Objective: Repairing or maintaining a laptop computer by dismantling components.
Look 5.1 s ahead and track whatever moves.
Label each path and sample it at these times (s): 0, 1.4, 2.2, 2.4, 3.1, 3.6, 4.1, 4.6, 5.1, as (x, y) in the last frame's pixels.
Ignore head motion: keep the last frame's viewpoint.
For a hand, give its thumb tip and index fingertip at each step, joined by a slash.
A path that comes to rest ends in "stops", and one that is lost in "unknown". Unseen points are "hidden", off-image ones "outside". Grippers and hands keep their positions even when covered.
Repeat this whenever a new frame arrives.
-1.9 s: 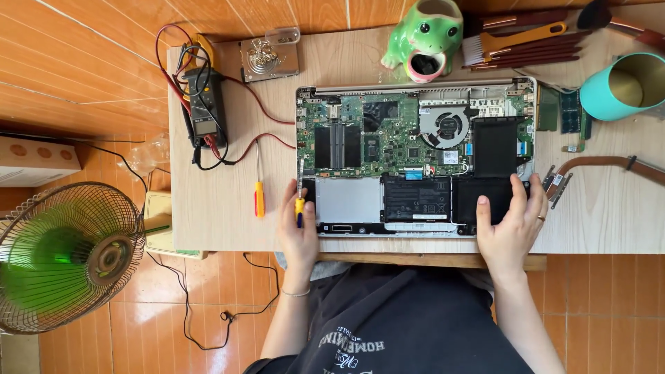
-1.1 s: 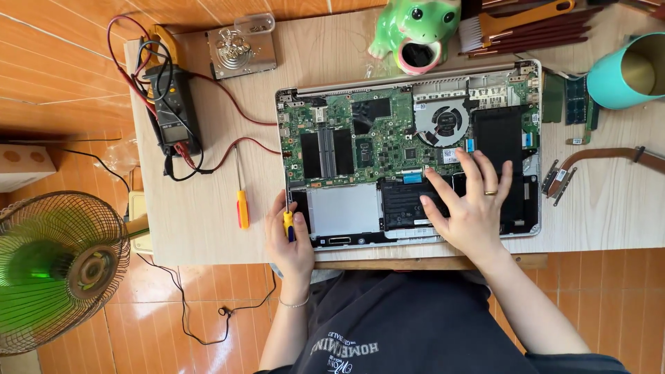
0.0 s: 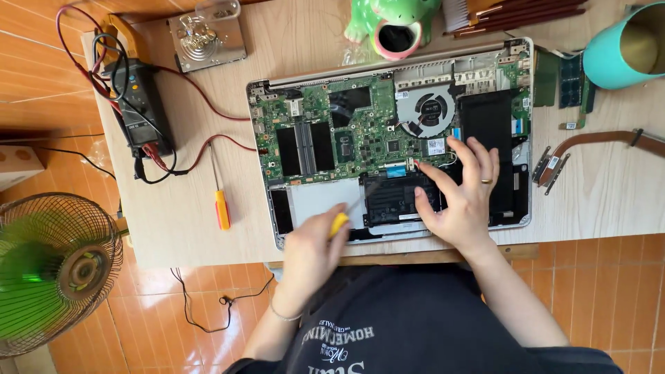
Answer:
yellow and blue screwdriver: (344, 215) (387, 193) (395, 185) (399, 182) (369, 172) (392, 181) (362, 182) (376, 190) (332, 187)
left hand: (337, 225)/(334, 206) (383, 212)/(384, 193) (390, 202)/(392, 183) (394, 203)/(396, 182) (379, 175)/(382, 168) (390, 199)/(392, 177) (375, 186)/(379, 176) (382, 188)/(382, 179) (342, 198)/(339, 182)
right hand: (417, 190)/(421, 169) (422, 191)/(425, 165) (420, 169)/(427, 165) (421, 170)/(428, 167) (420, 170)/(428, 167) (419, 170)/(428, 168) (420, 171)/(429, 171) (420, 171)/(430, 171) (443, 174)/(437, 168)

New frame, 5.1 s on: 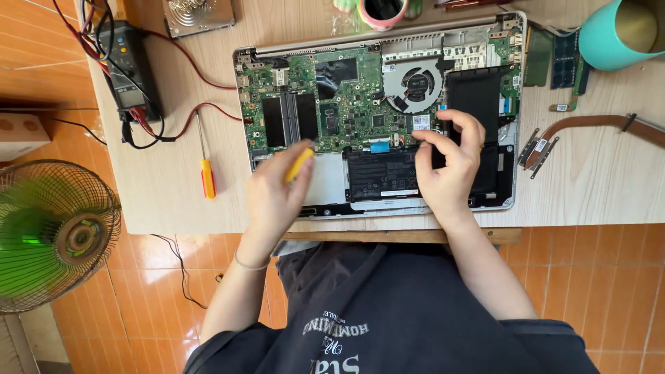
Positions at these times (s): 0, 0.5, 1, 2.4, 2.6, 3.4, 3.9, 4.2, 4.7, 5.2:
left hand: (317, 165)/(315, 149) (391, 146)/(393, 123) (394, 146)/(400, 133) (398, 137)/(400, 131) (396, 138)/(396, 132) (377, 155)/(376, 148) (371, 174)/(372, 161) stops
right hand: (422, 146)/(416, 138) (437, 146)/(428, 138) (432, 146)/(423, 137) (407, 143)/(412, 137) (424, 145)/(420, 135) (404, 137)/(412, 133) (408, 140)/(414, 135) stops

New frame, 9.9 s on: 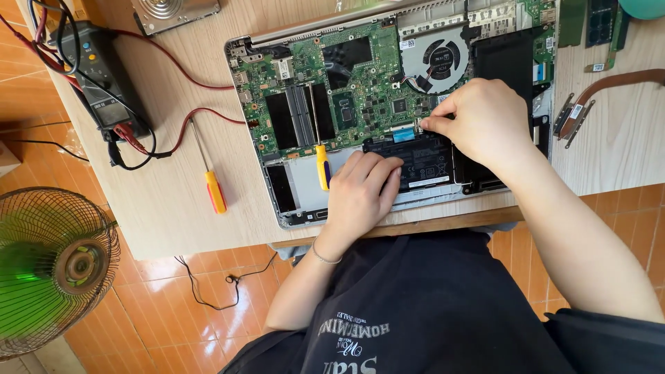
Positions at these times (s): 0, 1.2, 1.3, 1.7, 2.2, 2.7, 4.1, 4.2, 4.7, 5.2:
yellow and blue screwdriver: (320, 146) (320, 146) (320, 146) (320, 146) (309, 146) (351, 172) (361, 160) (360, 159) (362, 157) (377, 159)
left hand: (396, 170)/(398, 163) (395, 165)/(397, 159) (396, 165)/(397, 158) (398, 168)/(402, 155) (325, 166)/(311, 141) (354, 176)/(357, 164) (364, 179)/(370, 150) (361, 176)/(366, 151) (355, 176)/(376, 143) (366, 191)/(378, 150)

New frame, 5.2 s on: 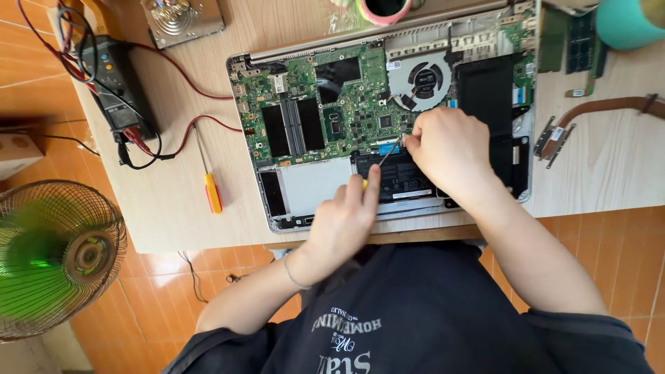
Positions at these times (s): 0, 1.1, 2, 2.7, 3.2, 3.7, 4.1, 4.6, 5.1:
yellow and blue screwdriver: (372, 175) (233, 190) (232, 179) (243, 171) stops
yellow and red screwdriver: (208, 175) (208, 175) (208, 175) (229, 211) (275, 196) (278, 198) (274, 197) (275, 197) (208, 191)
copper heat pipe with heatsink: (615, 103) (615, 103) (615, 103) (615, 103) (615, 103) (615, 103) (619, 108) (614, 139) (654, 118)
left hand: (357, 203)/(370, 165) (239, 201)/(232, 192) (236, 210)/(225, 191) (239, 221)/(229, 210) (278, 204)/(266, 186) (286, 199)/(278, 183) (283, 199)/(278, 185) (284, 199)/(281, 187) (213, 192)/(205, 183)
right hand: (407, 141)/(420, 142) (386, 186)/(396, 165) (495, 178)/(514, 166) (489, 186)/(518, 159) (499, 192)/(512, 173) (584, 166)/(604, 150) (639, 133)/(647, 113) (638, 158)/(655, 144) outside

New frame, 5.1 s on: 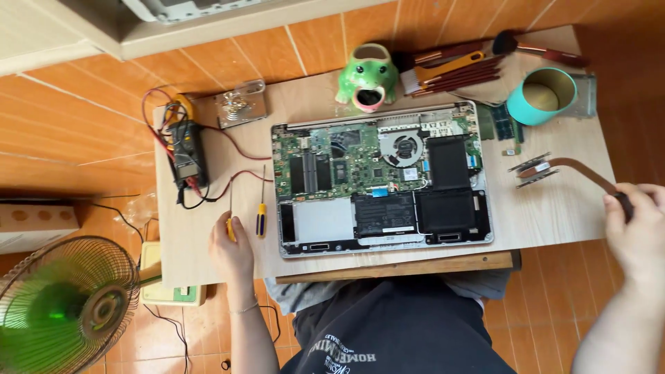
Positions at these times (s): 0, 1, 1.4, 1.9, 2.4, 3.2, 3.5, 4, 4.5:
copper heat pipe with heatsink: (584, 169) (376, 108) (378, 117) (373, 114) (373, 120) stops
left hand: (235, 219)/(229, 213) (407, 318)/(415, 316) (424, 281)/(423, 273) (336, 152)/(338, 147) (332, 153)/(333, 150) (338, 157)/(333, 151) stops
right hand: (610, 200)/(618, 198) (404, 112)/(403, 98) (405, 118)/(405, 104) (421, 111)/(427, 94) (433, 119)/(429, 110) (431, 125)/(426, 116) (428, 125)/(425, 115) (428, 126)/(424, 116) (424, 125)/(426, 105)

